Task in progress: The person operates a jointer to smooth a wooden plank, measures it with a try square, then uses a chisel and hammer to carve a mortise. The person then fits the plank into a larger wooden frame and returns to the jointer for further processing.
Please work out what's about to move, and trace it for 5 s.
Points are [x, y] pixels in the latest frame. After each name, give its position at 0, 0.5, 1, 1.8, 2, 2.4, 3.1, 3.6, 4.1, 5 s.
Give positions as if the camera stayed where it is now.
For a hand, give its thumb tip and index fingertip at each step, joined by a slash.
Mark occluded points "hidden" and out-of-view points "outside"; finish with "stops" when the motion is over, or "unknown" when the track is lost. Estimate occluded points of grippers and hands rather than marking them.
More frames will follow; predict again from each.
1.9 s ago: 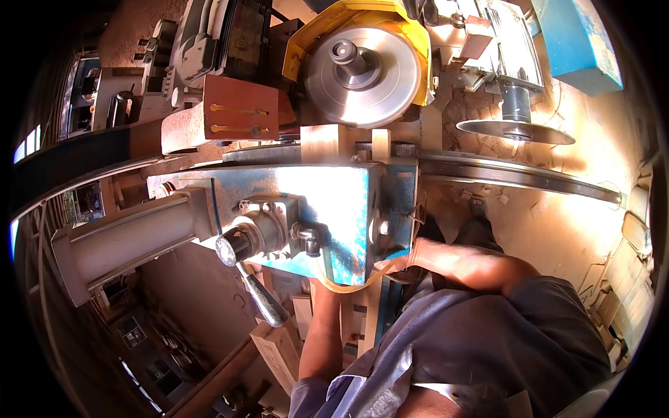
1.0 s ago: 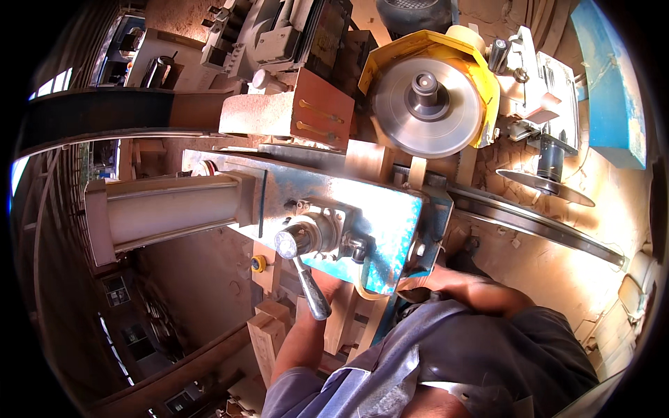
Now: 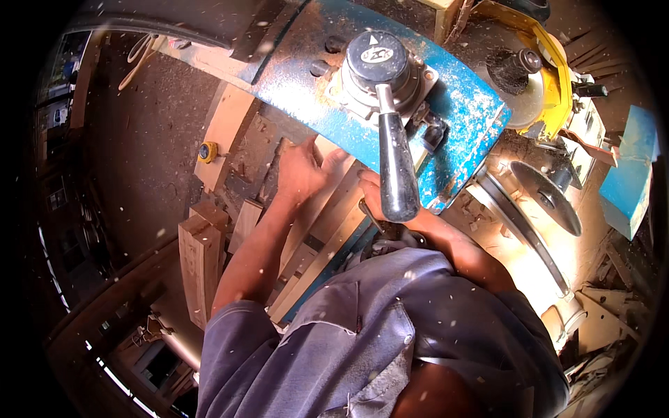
thick wooden beam with tenon: [326, 183] [322, 181] [323, 181] [321, 183] [322, 194] [293, 239] [302, 213] [298, 207] [276, 248] [490, 396]
sliding machine carriage with blue clamp and fence: [334, 152] [349, 176] [350, 175] [347, 167] [349, 171] [343, 193] [339, 187] [337, 173] [306, 225] [306, 225]
left hand: [342, 156]/[321, 146] [340, 162]/[311, 162] [341, 164]/[310, 162] [342, 173]/[311, 154] [341, 183]/[306, 153] [336, 215]/[309, 180] [292, 271]/[262, 248] [289, 270]/[258, 241] [275, 307]/[245, 286] [454, 402]/[470, 389]
right hand: [367, 191]/[359, 185] [363, 197]/[357, 193] [363, 197]/[357, 193] [367, 207]/[362, 204] [365, 212]/[361, 209] [363, 218]/[358, 215] [373, 209]/[370, 209] [371, 199]/[365, 196] [362, 241]/[356, 225] [513, 392]/[523, 388]

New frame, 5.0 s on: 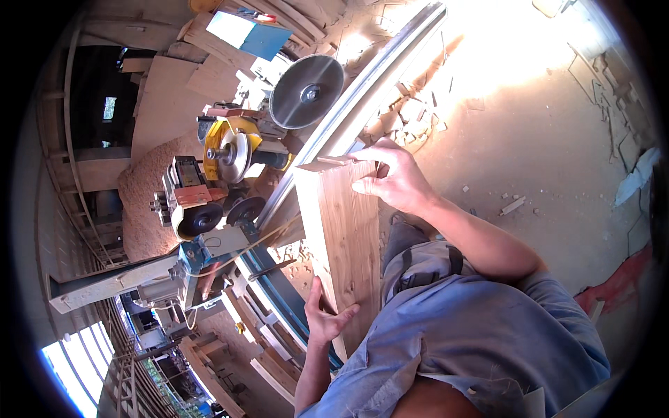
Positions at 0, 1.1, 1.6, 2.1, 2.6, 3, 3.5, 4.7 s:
thick wooden beam with tenon: [343, 246] [455, 284] [340, 348] [291, 365] [295, 355] [279, 371] [290, 363] [295, 361]
left hand: [359, 307]/[330, 276] [452, 356]/[459, 340] [333, 385]/[318, 387] [300, 380]/[285, 392] [303, 378]/[282, 381] [273, 358]/[269, 357] [263, 372]/[253, 374] [282, 380]/[274, 382]
right hand: [358, 183]/[355, 155] [543, 168]/[515, 185] [347, 345]/[342, 332] [249, 398]/[256, 379] [251, 389]/[254, 374] [243, 388]/[251, 371] [249, 381]/[256, 366] [249, 382]/[258, 365]

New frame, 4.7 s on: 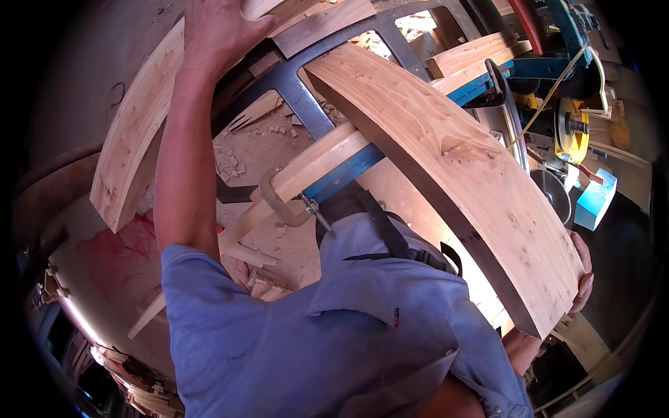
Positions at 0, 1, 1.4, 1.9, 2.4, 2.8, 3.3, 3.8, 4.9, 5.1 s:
thick wooden beam with tenon: [455, 172] [511, 199] [511, 199] [511, 199] [511, 199] [511, 199] [511, 199] [511, 199] [501, 211] [499, 211]
metal try square: hidden [376, 237] [376, 237] [376, 237] [370, 233] [373, 236] [377, 253] [379, 327] outside [471, 415]
left hand: [265, 20]/outside [363, 331]/[360, 319] [406, 305]/[410, 294] [340, 296]/[335, 285] [335, 289]/[332, 281] [337, 287]/[334, 278] [343, 298]/[337, 290] [404, 331]/[402, 318] [507, 404]/[514, 398] [504, 399]/[508, 395]
right hand: [593, 282]/[573, 233] [415, 329]/[414, 324] [395, 336]/[393, 333] [373, 259]/[371, 258] [372, 239]/[375, 237] [371, 229]/[376, 227] [387, 254]/[387, 253] [415, 319]/[412, 320] [555, 332]/[575, 323] [554, 330]/[575, 322]

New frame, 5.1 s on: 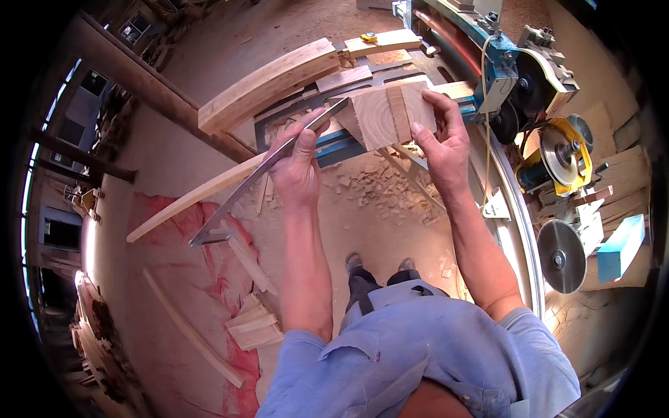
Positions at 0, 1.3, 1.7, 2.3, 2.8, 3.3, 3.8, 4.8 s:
thick wooden beam with tenon: [385, 115] [382, 115] [382, 114] [381, 115] [382, 115] [382, 115] [383, 109] [368, 114]
metal try square: [263, 170] [287, 155] [289, 155] [289, 158] [287, 157] [290, 158] [293, 149] [514, 87]
left hand: [304, 137]/[306, 122] [343, 124]/[337, 120] [349, 122]/[342, 120] [350, 124]/[344, 120] [350, 126]/[345, 121] [341, 130]/[340, 127] [352, 116]/[348, 115] [393, 91]/[368, 63]
right hand: [417, 127]/[426, 94] [419, 129]/[427, 98] [419, 129]/[426, 100] [420, 130]/[426, 101] [421, 131]/[427, 102] [421, 128]/[435, 92] [406, 126]/[438, 79] [495, 102]/[489, 101]

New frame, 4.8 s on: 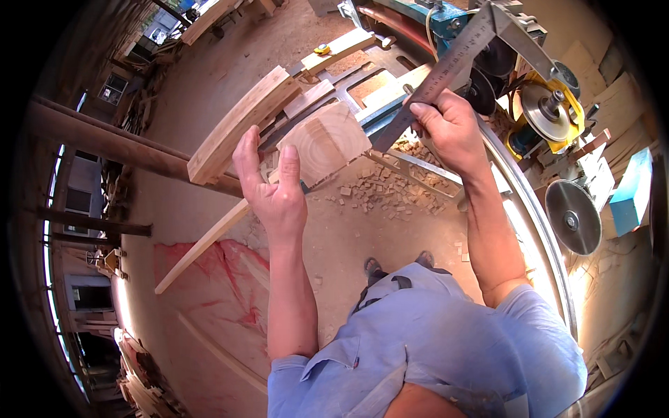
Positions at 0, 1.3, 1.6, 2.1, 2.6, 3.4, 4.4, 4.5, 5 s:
thick wooden beam with tenon: [322, 144] [328, 141] [327, 142] [330, 142] [332, 148] [330, 150] [308, 171] [308, 171] [311, 160]
metal try square: [447, 71] [420, 100] [419, 101] [425, 100] [430, 98] [417, 101] [269, 266] [257, 261] [239, 227]
left hand: [292, 149]/[266, 131] [285, 138]/[300, 128] [286, 139]/[301, 131] [285, 139]/[301, 129] [286, 142]/[301, 132] [287, 141]/[301, 132] [286, 239]/[300, 227] [255, 243]/[269, 232] [233, 207]/[242, 197]
right hand: [414, 107]/[408, 107] [400, 105]/[398, 108] [393, 109]/[388, 107] [392, 113]/[392, 110] [404, 106]/[402, 105] [389, 109]/[387, 101] [344, 254]/[325, 228] [352, 223]/[338, 185] [336, 161]/[337, 113]

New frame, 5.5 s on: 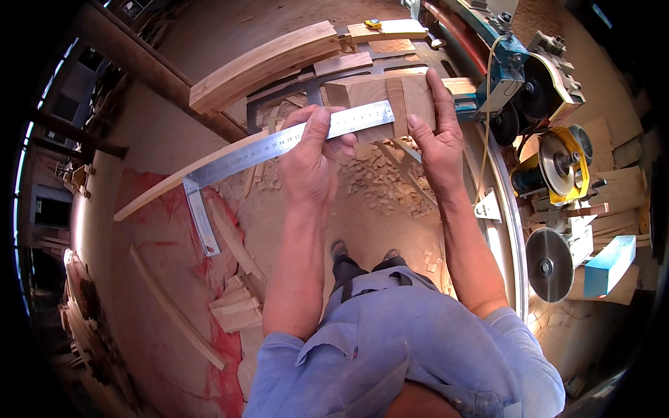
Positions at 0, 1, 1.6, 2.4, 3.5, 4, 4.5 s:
thick wooden beam with tenon: [382, 102] [382, 102] [378, 102] [322, 78] [327, 54] [398, 136] [443, 401]
metal try square: [274, 144] [268, 140] [262, 153] [258, 103] [289, 90] [289, 90] hidden
left hand: [315, 113]/[321, 106] [316, 108]/[319, 103] [319, 127]/[321, 122] [280, 87]/[282, 92] [321, 61]/[338, 74] [345, 81]/[363, 92] [427, 382]/[462, 356]
right hand: [411, 116]/[429, 72] [410, 117]/[427, 73] [405, 117]/[421, 72] [391, 99]/[428, 69] [323, 64]/[387, 30] [377, 217]/[485, 195] outside/[424, 411]

